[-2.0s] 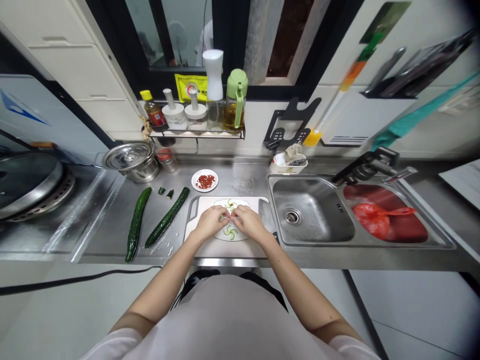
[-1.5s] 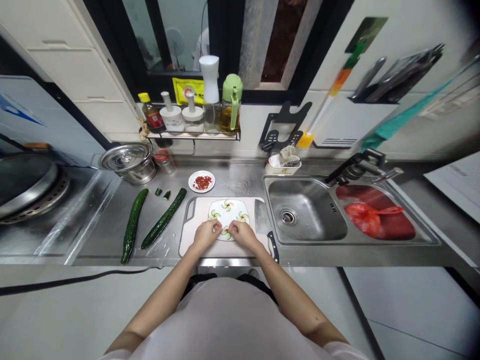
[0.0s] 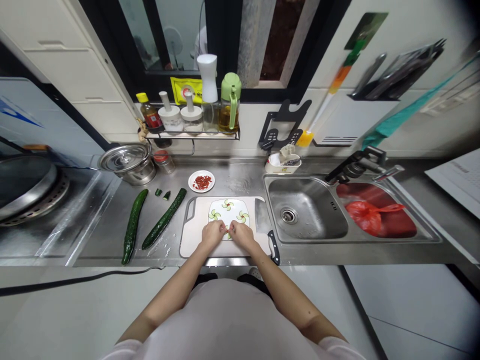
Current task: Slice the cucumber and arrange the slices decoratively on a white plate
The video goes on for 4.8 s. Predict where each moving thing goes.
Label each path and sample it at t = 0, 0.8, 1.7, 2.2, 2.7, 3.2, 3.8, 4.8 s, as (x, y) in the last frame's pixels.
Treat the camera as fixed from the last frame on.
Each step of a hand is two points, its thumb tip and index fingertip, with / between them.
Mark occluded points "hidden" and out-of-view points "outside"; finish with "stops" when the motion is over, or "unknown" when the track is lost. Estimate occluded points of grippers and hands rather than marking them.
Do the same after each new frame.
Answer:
small red chili piece: hidden hidden hidden hidden hidden (203, 180) (233, 216) (224, 224)
left hand: (224, 229)/(224, 229) (215, 221)/(215, 222) (199, 188)/(199, 187) (199, 181)/(201, 178) (201, 181)/(201, 180) (203, 179)/(202, 179) (231, 216)/(231, 216) (222, 226)/(223, 224)
right hand: (232, 229)/(232, 230) (245, 220)/(244, 222) (247, 217)/(247, 220) (249, 214)/(250, 219) (253, 215)/(253, 219) (251, 214)/(251, 218) (236, 217)/(237, 219) (226, 225)/(226, 228)

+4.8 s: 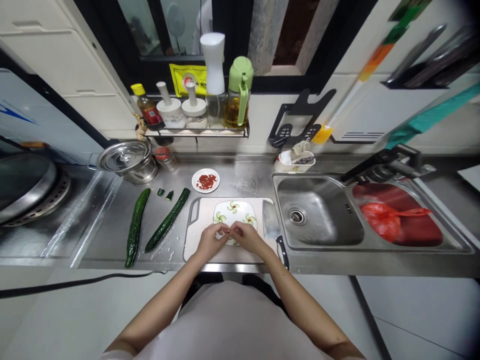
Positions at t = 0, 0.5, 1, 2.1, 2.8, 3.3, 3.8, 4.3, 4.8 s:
small red chili piece: (229, 231) (221, 217) (218, 217) (219, 215) (220, 213) (217, 220) stops
left hand: (227, 233)/(229, 231) (210, 217)/(210, 213) (214, 216)/(213, 213) stops
right hand: (232, 233)/(232, 236) (224, 217)/(224, 219) (222, 217)/(222, 219) (223, 217)/(222, 218) (226, 214)/(225, 215) (262, 226)/(262, 227) (254, 233)/(257, 231) (256, 233)/(260, 231) (261, 235)/(264, 233)

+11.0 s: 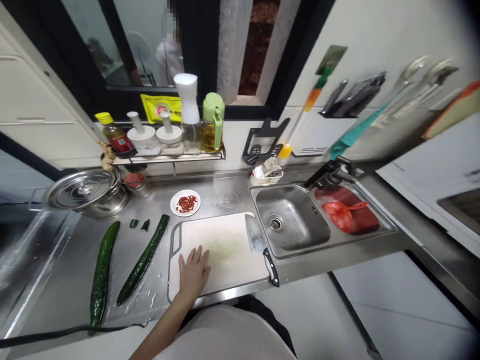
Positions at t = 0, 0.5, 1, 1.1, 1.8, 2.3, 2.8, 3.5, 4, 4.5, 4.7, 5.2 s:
empty white square plate: hidden hidden (371, 299) (340, 271) (231, 204) (225, 202) stops
left hand: (204, 266)/(208, 252) (205, 266)/(208, 253) (205, 266)/(208, 253) (209, 262)/(211, 252) (219, 213)/(215, 211) (212, 212)/(210, 208) (208, 213)/(209, 209) (207, 213)/(209, 210) (207, 213)/(208, 211) (193, 221)/(191, 217) (171, 230)/(168, 224) (163, 236)/(156, 225)

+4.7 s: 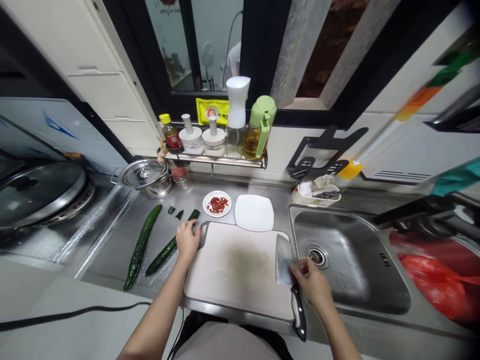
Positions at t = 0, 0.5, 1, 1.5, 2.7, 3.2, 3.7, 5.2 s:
cucumber with a cut end: (171, 246) (171, 244) (178, 244) (196, 264) (196, 263) (196, 267) stops
black-handled kitchen knife: (289, 279) (290, 280) (288, 281) (287, 279) (277, 274) (245, 265) (241, 261) (241, 270)
left hand: (198, 227)/(196, 221) (190, 230)/(187, 218) (193, 238)/(194, 224) (212, 266)/(219, 252) (227, 260)/(234, 252) stops
right hand: (292, 265)/(297, 265) (289, 283)/(294, 277) (289, 284)/(294, 276) (288, 286)/(295, 281) (278, 279)/(276, 277) (249, 273)/(248, 270) (245, 273)/(244, 269) (245, 287)/(242, 280)

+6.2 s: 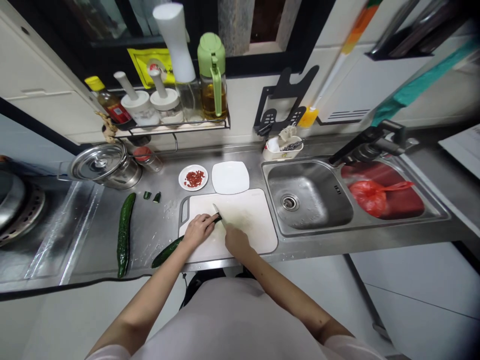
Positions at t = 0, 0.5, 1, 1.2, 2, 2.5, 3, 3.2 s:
black-handled kitchen knife: (224, 223) (242, 224) (245, 230) (245, 230) (244, 219) stops
thin cucumber slice: hidden (226, 215) (224, 221) (225, 222) (198, 202) stops
left hand: (213, 224)/(217, 215) (207, 219)/(209, 212) (222, 217)/(222, 215) (223, 220)/(224, 219) (196, 201)/(197, 200) (194, 200)/(196, 199) (209, 216)/(210, 210) (214, 224)/(216, 216)
right hand: (230, 233)/(227, 231) (248, 229)/(242, 219) (250, 232)/(242, 220) (250, 233)/(241, 221) (250, 226)/(248, 227) stops

